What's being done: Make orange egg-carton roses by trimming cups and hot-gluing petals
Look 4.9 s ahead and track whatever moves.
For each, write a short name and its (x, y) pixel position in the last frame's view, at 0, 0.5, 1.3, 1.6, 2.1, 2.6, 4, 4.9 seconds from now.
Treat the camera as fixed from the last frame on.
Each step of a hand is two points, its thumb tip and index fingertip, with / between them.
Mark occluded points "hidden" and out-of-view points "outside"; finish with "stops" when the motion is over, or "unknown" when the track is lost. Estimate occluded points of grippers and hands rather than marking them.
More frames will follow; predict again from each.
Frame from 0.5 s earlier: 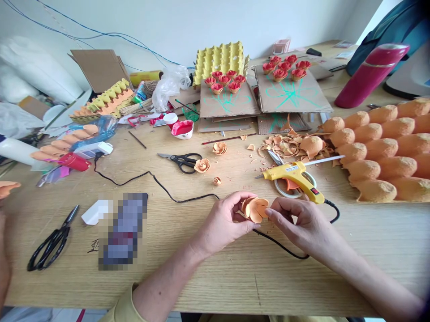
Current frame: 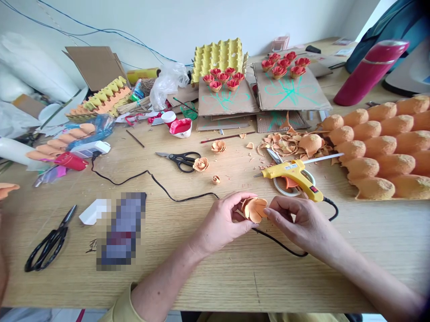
orange egg-carton rose of nested petal cups: (253, 210) (254, 211) (255, 212) (254, 212) (246, 212) (248, 211) (247, 216) (246, 217)
left hand: (257, 224)/(257, 198) (257, 226)/(260, 200) (262, 231)/(261, 200) (254, 216)/(259, 202) (244, 215)/(254, 204) (245, 213)/(256, 204) (245, 214)/(256, 214) (247, 216)/(262, 218)
right hand: (265, 210)/(277, 226) (265, 212)/(276, 226) (265, 213)/(280, 228) (262, 214)/(282, 229) (258, 218)/(272, 230) (257, 223)/(265, 230) (258, 219)/(260, 213) (258, 225)/(257, 223)

